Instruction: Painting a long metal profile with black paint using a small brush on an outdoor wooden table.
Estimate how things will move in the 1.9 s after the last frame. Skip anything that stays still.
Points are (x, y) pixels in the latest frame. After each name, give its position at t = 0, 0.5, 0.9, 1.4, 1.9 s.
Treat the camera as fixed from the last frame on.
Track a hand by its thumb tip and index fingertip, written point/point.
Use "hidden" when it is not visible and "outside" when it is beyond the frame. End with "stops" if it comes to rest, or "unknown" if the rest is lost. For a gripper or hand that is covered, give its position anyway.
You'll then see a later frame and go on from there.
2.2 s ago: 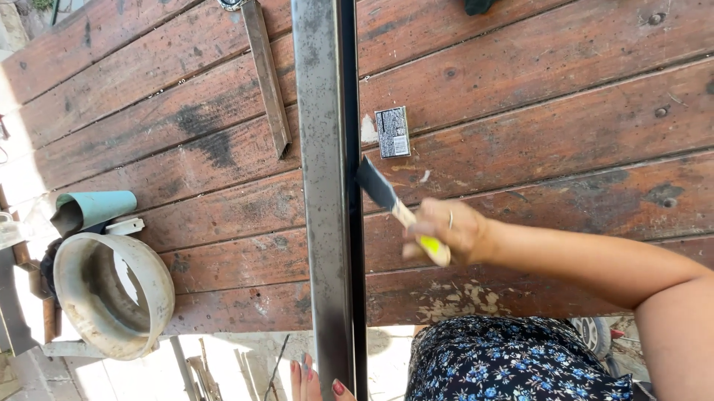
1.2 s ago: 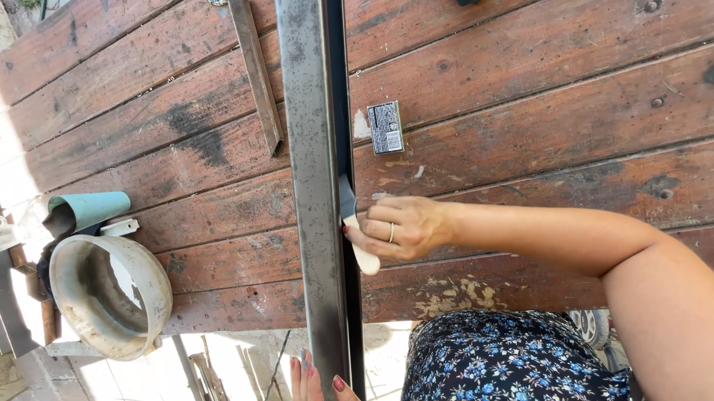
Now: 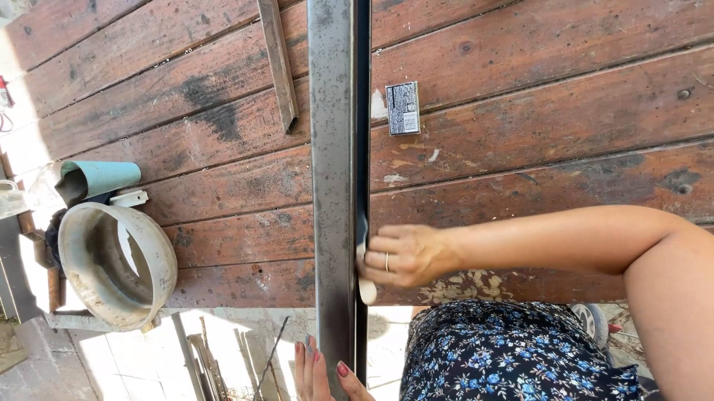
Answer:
small paintbrush with wooden handle: (363, 258) (376, 230) (376, 128) (377, 46) (358, 140)
right hand: (367, 263)/(362, 264) (372, 240)/(368, 225) (368, 142)/(368, 133) (379, 54)/(371, 40) (368, 154)/(357, 148)

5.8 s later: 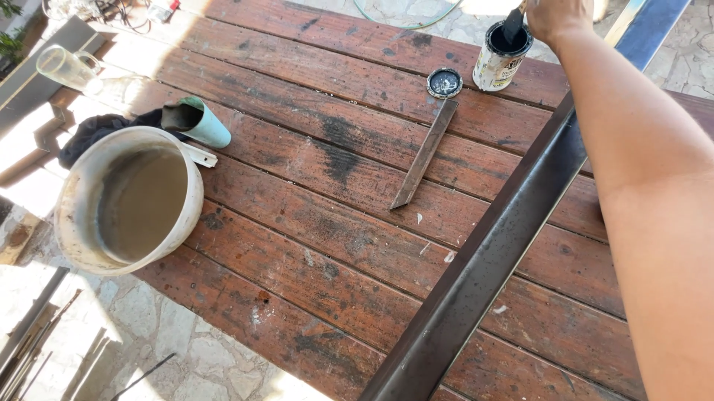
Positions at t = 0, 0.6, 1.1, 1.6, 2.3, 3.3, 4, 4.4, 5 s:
small paintbrush with wooden handle: (518, 16) outside (668, 168) (509, 371) (467, 398) outside outside (415, 396) outside
right hand: (526, 0)/(530, 18) outside (700, 204)/(688, 205) (564, 380)/(549, 376) outside/(473, 394) outside outside outside outside

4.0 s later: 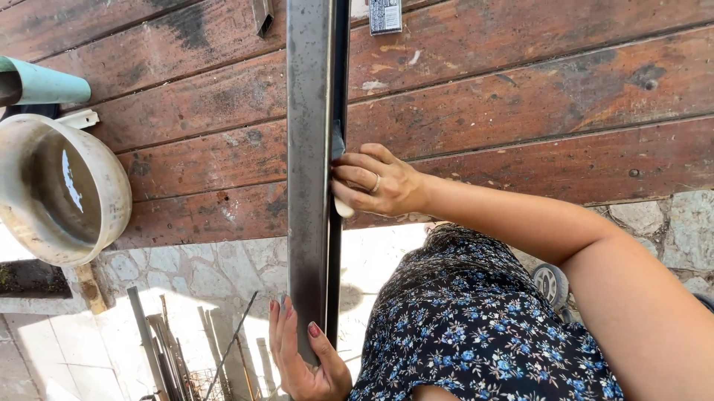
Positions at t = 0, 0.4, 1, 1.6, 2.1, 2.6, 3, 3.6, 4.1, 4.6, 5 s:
small paintbrush with wooden handle: (339, 173) (336, 171) (343, 245) (337, 134) (341, 107) hidden hidden hidden hidden hidden hidden
left hand: (310, 328)/(292, 313) (310, 324)/(290, 311) (316, 352)/(298, 338) (334, 397)/(318, 386) outside/(309, 391) (342, 370)/(321, 361) (389, 335)/(370, 325) (411, 315)/(388, 304) (413, 296)/(389, 285) (416, 273)/(390, 262) (416, 264)/(394, 252)
right hand: (346, 195)/(334, 185) (333, 189)/(330, 185) (348, 247)/(340, 245) (334, 144)/(330, 147) (337, 115)/(332, 128) (327, 89)/(318, 90) (332, 94)/(329, 103) (339, 30)/(332, 42) outside outside outside

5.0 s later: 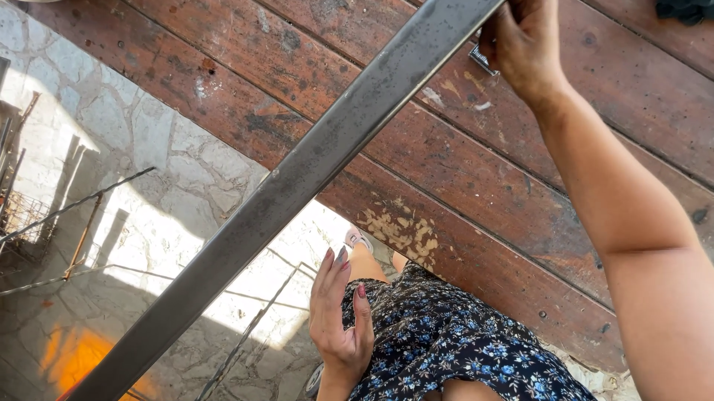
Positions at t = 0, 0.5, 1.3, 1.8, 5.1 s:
left hand: (361, 290)/(349, 266) (371, 284)/(358, 261) (382, 277)/(374, 254) (379, 274)/(373, 252) (389, 263)/(383, 237)
right hand: outside outside/(474, 12) (438, 53)/(423, 64) (442, 56)/(428, 70) outside

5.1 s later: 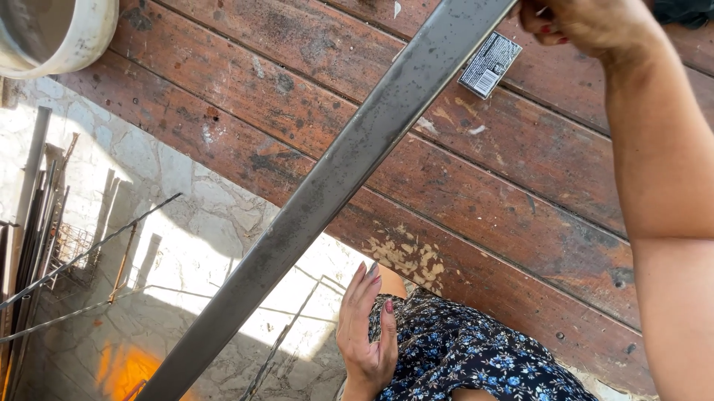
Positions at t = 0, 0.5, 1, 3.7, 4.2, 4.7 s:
left hand: (389, 304)/(381, 279) (387, 304)/(380, 279) (381, 317)/(373, 288) unknown

